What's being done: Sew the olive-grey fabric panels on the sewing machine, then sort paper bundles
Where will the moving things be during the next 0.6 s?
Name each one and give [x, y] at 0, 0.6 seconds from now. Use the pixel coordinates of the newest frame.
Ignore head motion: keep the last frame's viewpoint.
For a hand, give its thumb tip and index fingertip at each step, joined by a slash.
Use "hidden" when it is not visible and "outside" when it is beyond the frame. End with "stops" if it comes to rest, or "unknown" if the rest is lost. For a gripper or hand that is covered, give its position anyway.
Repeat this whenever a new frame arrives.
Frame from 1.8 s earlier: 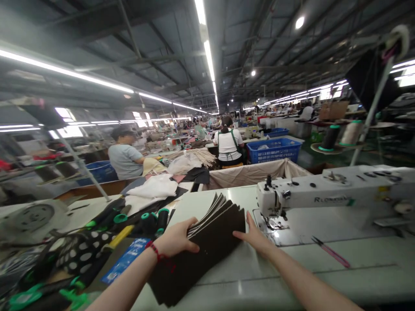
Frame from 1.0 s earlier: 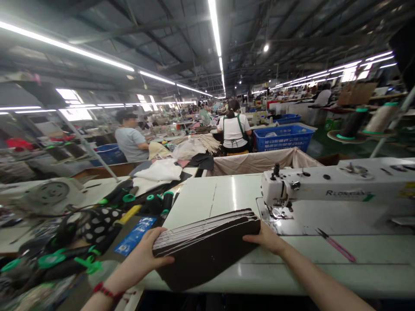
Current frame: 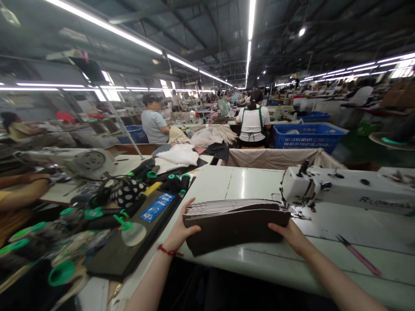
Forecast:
stack of olive-grey fabric panels: [236, 225] [247, 224]
left hand: [201, 227]/[194, 202] [206, 228]/[201, 210]
right hand: [272, 224]/[270, 212] [282, 236]/[279, 225]

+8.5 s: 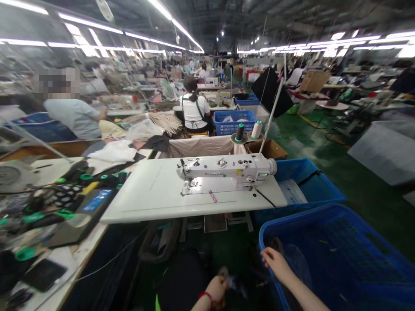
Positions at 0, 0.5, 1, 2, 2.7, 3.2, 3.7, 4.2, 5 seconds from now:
pink thread snips: [213, 196] [212, 191] [212, 184] [240, 135] hidden hidden hidden hidden hidden
black thread cone: [240, 132] [240, 132] [240, 132] [240, 132] [240, 132] [240, 132] [238, 133] [245, 115] [175, 155]
right hand: [262, 255]/[260, 260] [210, 199]/[211, 196] [215, 188]/[214, 191] [238, 140]/[242, 141] [259, 129]/[255, 134] [235, 138]/[236, 137] [237, 127]/[243, 123] [245, 113]/[245, 102] [174, 147]/[167, 144]

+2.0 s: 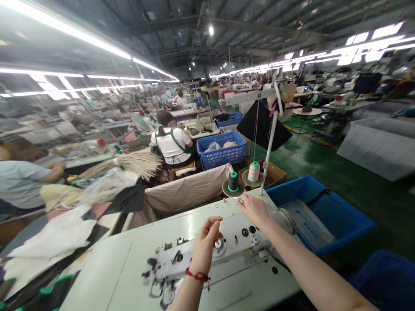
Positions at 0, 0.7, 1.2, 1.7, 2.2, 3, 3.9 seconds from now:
black thread cone: [233, 181] [233, 181] [233, 181] [233, 183] [244, 179] outside hidden
left hand: [217, 219]/[219, 215] [232, 204]/[232, 198] [218, 211]/[223, 209] [203, 233]/[210, 230] [166, 301]/[168, 280] outside unknown
right hand: [238, 202]/[243, 201] [275, 205]/[269, 210] [232, 197]/[234, 194] [232, 181]/[238, 171] [247, 189]/[243, 168] outside unknown

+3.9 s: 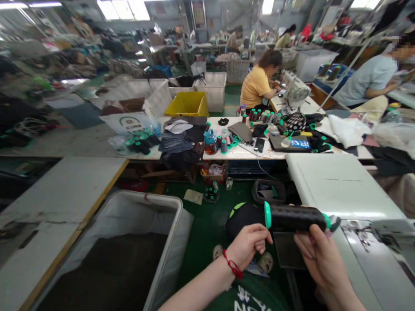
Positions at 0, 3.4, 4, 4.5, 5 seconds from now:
pink thread snips: [333, 226] hidden hidden [279, 181] [323, 239]
olive-brown thread cone: hidden [204, 184] [212, 183] [261, 178] [303, 216]
right hand: [309, 225]/[307, 225] [195, 183]/[196, 182] [215, 184]/[215, 183] [268, 182]/[270, 179] [322, 237]/[302, 225]

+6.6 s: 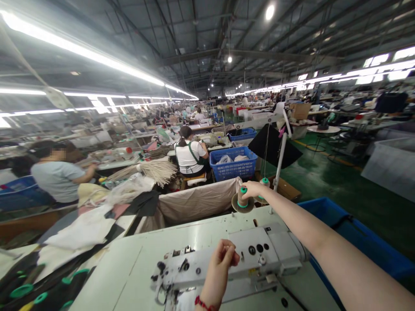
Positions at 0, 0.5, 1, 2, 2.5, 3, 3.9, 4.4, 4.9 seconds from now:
pink thread snips: [257, 200] [252, 198] [252, 270] [230, 286] [211, 300] [210, 245] [220, 221] [221, 225] [223, 218]
left hand: [234, 246]/[235, 252] [226, 241]/[225, 247] [230, 241]/[227, 241] [201, 294]/[199, 301] outside outside [209, 246]/[218, 244] [211, 236]/[204, 217] [215, 230]/[214, 232]
right hand: [244, 198]/[241, 187] [243, 199]/[235, 208] [237, 270]/[230, 283] [206, 293]/[186, 283] [196, 310]/outside [199, 263]/[205, 266] [212, 229]/[214, 235] [212, 230]/[212, 234] [214, 224]/[216, 229]

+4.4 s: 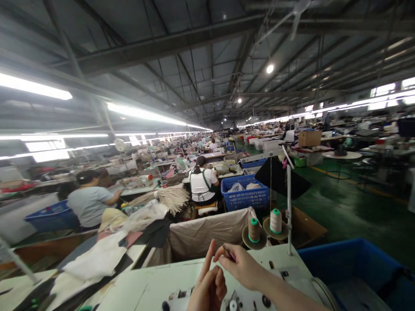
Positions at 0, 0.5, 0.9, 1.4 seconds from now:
pink thread snips: [228, 253] [231, 246] [235, 241] [235, 240]
left hand: [219, 265]/[214, 245] [223, 259]/[222, 262] [218, 270]/[223, 255] [215, 256]/[214, 253]
right hand: [219, 257]/[220, 263] [221, 251]/[224, 258] [226, 244]/[228, 252] [227, 244]/[226, 249]

